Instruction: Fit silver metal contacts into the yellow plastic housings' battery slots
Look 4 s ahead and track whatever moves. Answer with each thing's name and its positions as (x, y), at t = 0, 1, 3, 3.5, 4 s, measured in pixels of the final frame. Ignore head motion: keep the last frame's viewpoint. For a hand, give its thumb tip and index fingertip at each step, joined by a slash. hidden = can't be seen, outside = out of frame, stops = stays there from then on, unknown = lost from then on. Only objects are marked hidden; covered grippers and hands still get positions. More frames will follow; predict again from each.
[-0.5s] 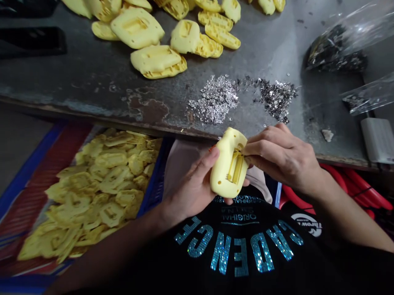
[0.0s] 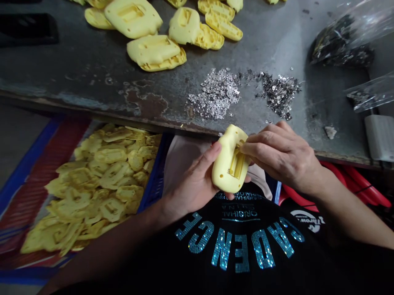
yellow plastic housing: (231, 159) (237, 164) (262, 161) hidden hidden
yellow plastic housing: (184, 25) (184, 25) (184, 25) (184, 25) (177, 21)
left hand: (221, 140)/(243, 147) (230, 147)/(246, 148) unknown
right hand: (247, 156)/(240, 153) (259, 155)/(248, 154) (270, 164)/(279, 125) (273, 98)/(268, 99) (192, 54)/(180, 30)

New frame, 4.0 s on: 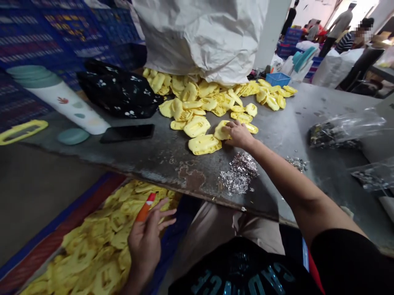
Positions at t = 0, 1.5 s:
yellow plastic housing: (223, 129) (255, 232)
right hand: (227, 143)/(222, 130) (296, 195)/(295, 191)

